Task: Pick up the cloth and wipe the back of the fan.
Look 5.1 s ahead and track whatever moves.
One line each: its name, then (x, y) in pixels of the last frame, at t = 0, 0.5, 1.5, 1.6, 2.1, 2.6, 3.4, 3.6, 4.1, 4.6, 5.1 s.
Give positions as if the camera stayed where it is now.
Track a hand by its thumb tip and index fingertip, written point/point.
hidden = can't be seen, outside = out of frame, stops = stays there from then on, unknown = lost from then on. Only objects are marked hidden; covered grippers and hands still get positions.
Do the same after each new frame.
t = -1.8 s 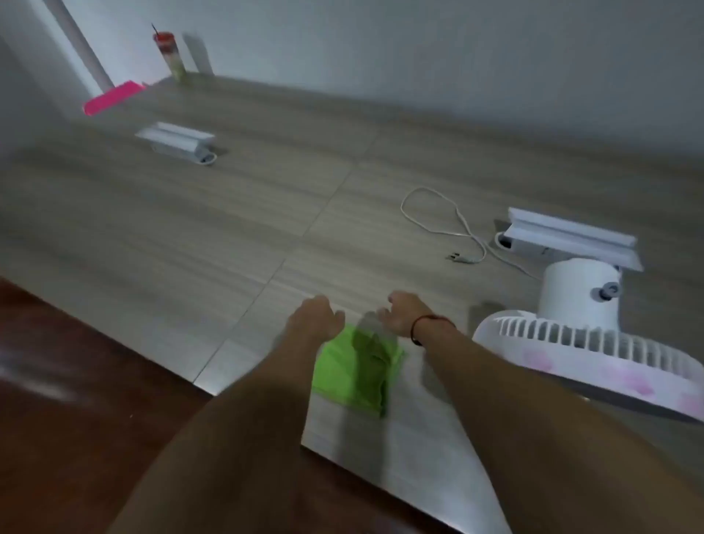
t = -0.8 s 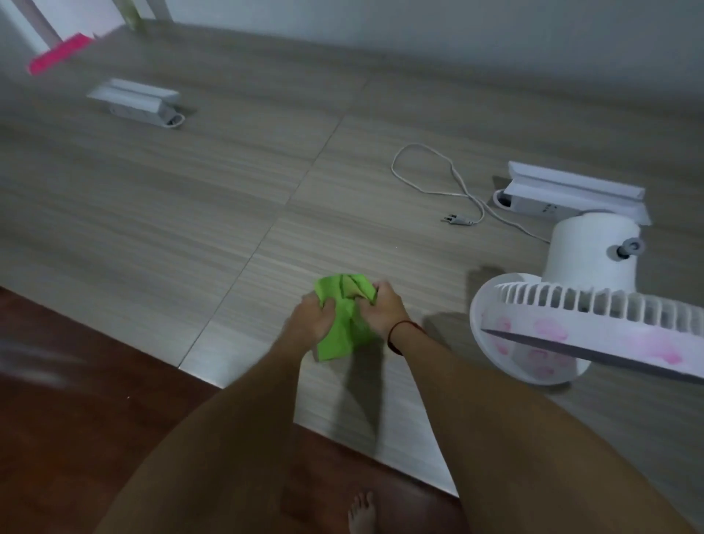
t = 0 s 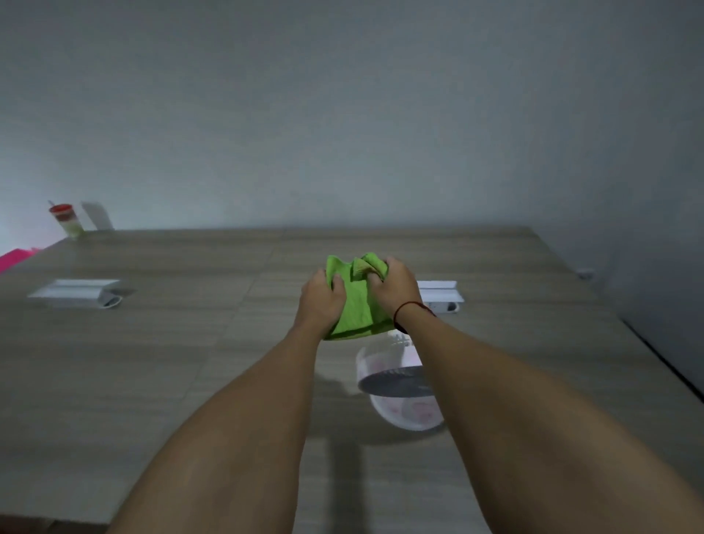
green cloth: (356, 297) (460, 351) (428, 313) (435, 312) (436, 293) (457, 318) (453, 309) (454, 342) (463, 311) (455, 344) (426, 306)
white desk fan: (398, 377) (398, 377) (405, 334) (407, 332) (406, 329) (414, 328) (413, 326) (414, 326) (404, 324) (415, 322) (406, 322)
left hand: (335, 274)/(332, 282) (436, 312)/(424, 321) (393, 306)/(388, 310) (392, 304)/(389, 307) (391, 302)/(389, 304) (394, 301)/(382, 289) (395, 305)/(380, 292) (394, 303)/(380, 290) (388, 297)/(382, 298) (393, 298)/(384, 295) (388, 297)/(387, 301)
right hand: (370, 274)/(373, 273) (470, 320)/(472, 306) (425, 310)/(428, 297) (437, 305)/(434, 295) (434, 297)/(439, 285) (464, 315)/(457, 318) (455, 298)/(442, 307) (461, 311)/(441, 325) (431, 286)/(420, 298) (464, 316)/(448, 327) (430, 285)/(415, 294)

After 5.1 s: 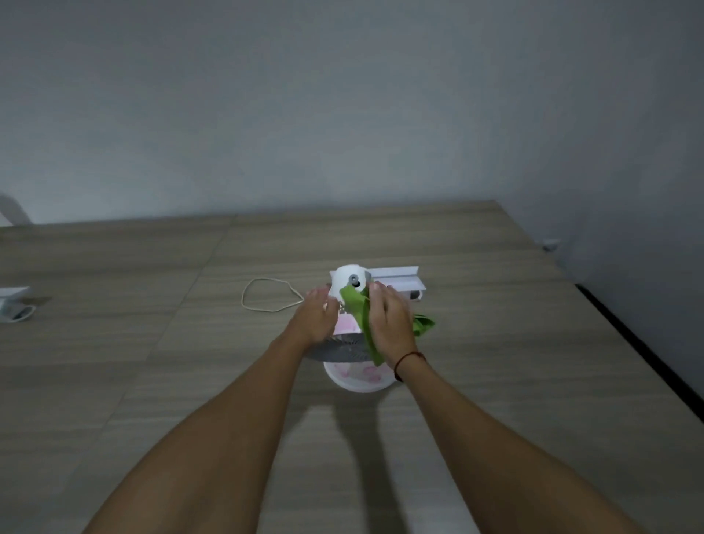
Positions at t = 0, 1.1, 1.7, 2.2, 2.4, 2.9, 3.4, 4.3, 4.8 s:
green cloth: (365, 317) (363, 273) (370, 317) (335, 304) (347, 309) (318, 314) (328, 302) (330, 297) (321, 290)
white desk fan: (352, 328) (368, 342) (361, 333) (365, 322) (369, 324) (361, 322) (354, 319) (355, 314) (352, 312)
left hand: (329, 301)/(330, 304) (330, 251)/(334, 265) (382, 309)/(364, 279) (318, 300)/(304, 287) (336, 299)/(329, 278) (301, 307)/(300, 307) (313, 295)/(307, 286) (312, 291)/(308, 279) (317, 284)/(313, 280)
right hand: (374, 287)/(357, 298) (390, 238)/(371, 251) (402, 306)/(394, 316) (397, 304)/(390, 315) (398, 305)/(391, 314) (394, 302)/(387, 315) (369, 282)/(368, 270) (375, 284)/(374, 288) (377, 282)/(374, 290)

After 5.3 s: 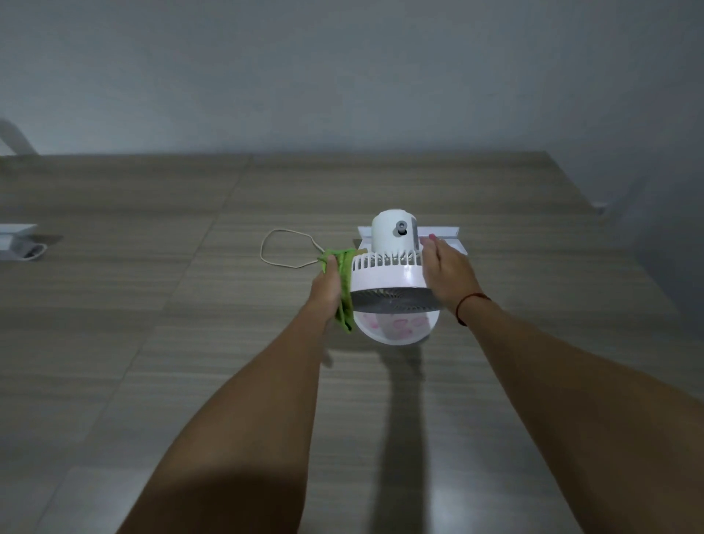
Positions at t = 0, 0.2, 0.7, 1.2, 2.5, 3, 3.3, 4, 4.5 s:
green cloth: (342, 284) (344, 314) (357, 275) (371, 266) (410, 273) (443, 302) (448, 280) (430, 268) (435, 271)
white desk fan: (393, 277) (394, 279) (400, 276) (408, 278) (396, 276) stops
left hand: (333, 253)/(353, 269) (347, 278)/(368, 289) (347, 270)/(349, 269) (367, 264)/(361, 250) (371, 246)/(369, 241) (360, 241)/(357, 233) (362, 241)/(359, 235) (417, 234)/(396, 239) (416, 238)/(398, 242)
right hand: (432, 240)/(422, 256) (433, 239)/(423, 244) (436, 241)/(425, 257) (433, 246)/(431, 269) (408, 252)/(420, 227) (450, 265)/(435, 272) (475, 251)/(458, 256) (463, 233)/(448, 235) (438, 260)/(441, 271)

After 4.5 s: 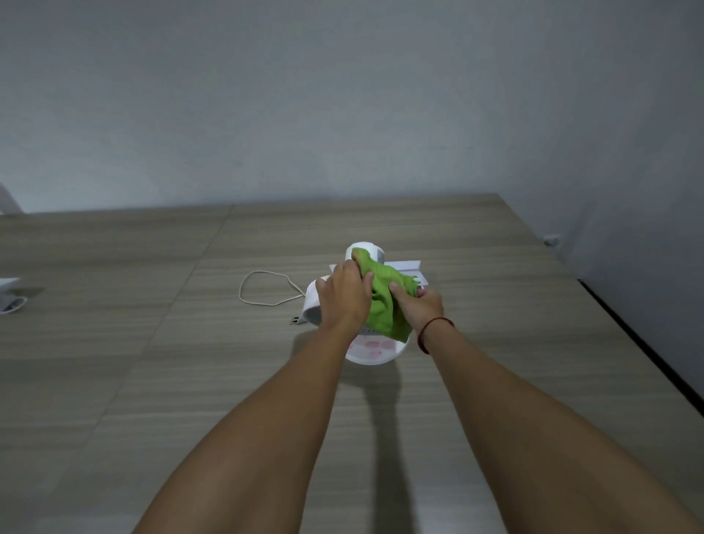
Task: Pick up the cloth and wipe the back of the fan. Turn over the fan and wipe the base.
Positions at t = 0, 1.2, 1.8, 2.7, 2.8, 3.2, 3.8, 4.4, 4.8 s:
green cloth: (385, 295) (351, 362) (353, 411) (353, 436) (353, 438) (366, 449) stops
white desk fan: (363, 308) (363, 308) (363, 308) (363, 308) (363, 308) (363, 308) (365, 289) (360, 333) (366, 385)
left hand: (367, 268)/(354, 273) (325, 338)/(329, 355) (338, 395)/(327, 380) (342, 452)/(332, 425) (340, 444)/(335, 429) (321, 393)/(316, 378) (331, 332)/(329, 320) (321, 381)/(320, 367) (321, 435)/(317, 413)
right hand: (389, 286)/(392, 295) (362, 343)/(364, 334) (361, 402)/(366, 375) (360, 451)/(367, 421) (360, 449)/(366, 422) (392, 396)/(402, 373) (398, 333)/(400, 326) (395, 375)/(398, 360) (407, 427)/(408, 405)

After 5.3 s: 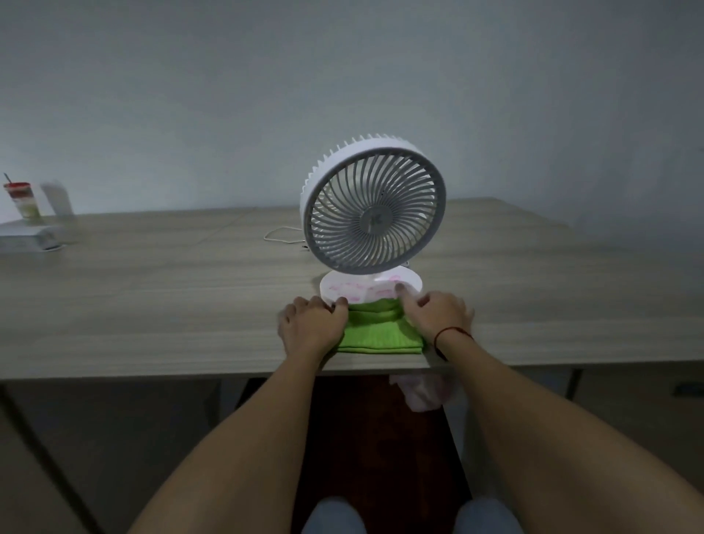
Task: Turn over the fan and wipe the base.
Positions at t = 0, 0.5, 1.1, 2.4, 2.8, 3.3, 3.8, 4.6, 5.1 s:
green cloth: (377, 328) (398, 311) (415, 308) (414, 298) (422, 292) (413, 305) (407, 293) (406, 295) (409, 289)
left hand: (339, 300)/(319, 309) (365, 295)/(350, 283) (370, 304)/(340, 281) (362, 298)/(326, 274) stops
right hand: (397, 285)/(415, 310) (417, 301)/(418, 292) (402, 286)/(404, 279) (382, 284)/(383, 283) (401, 269)/(403, 277) (398, 287)/(398, 278) (374, 282)/(376, 283) (372, 287)/(370, 283) (378, 277)/(380, 282)

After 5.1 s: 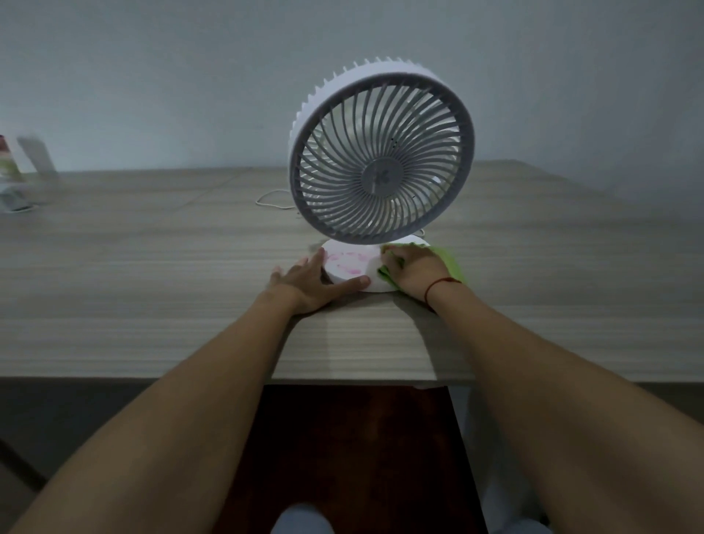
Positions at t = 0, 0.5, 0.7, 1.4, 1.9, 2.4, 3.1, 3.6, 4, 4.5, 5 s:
green cloth: (421, 268) (428, 274) (424, 266) (416, 291) (411, 298) (409, 300) (408, 298) (412, 294) (374, 291) (373, 289) (370, 281)
left hand: (364, 278)/(326, 248) (365, 280)/(325, 248) (364, 279)/(326, 248) (404, 268)/(373, 294) (386, 281)/(375, 276) (381, 284)/(374, 277) (382, 285)/(368, 271) (371, 256)/(367, 272) (332, 257)/(320, 260) (386, 265)/(376, 263) (382, 274)/(375, 255)
right hand: (385, 255)/(387, 260) (407, 253)/(407, 252) (386, 253)/(388, 259) (417, 269)/(448, 286) (399, 307)/(413, 277) (398, 303)/(425, 270) (398, 286)/(423, 260) (430, 243)/(429, 264) (420, 248)/(427, 245) (415, 265)/(407, 257) (403, 270)/(401, 260)

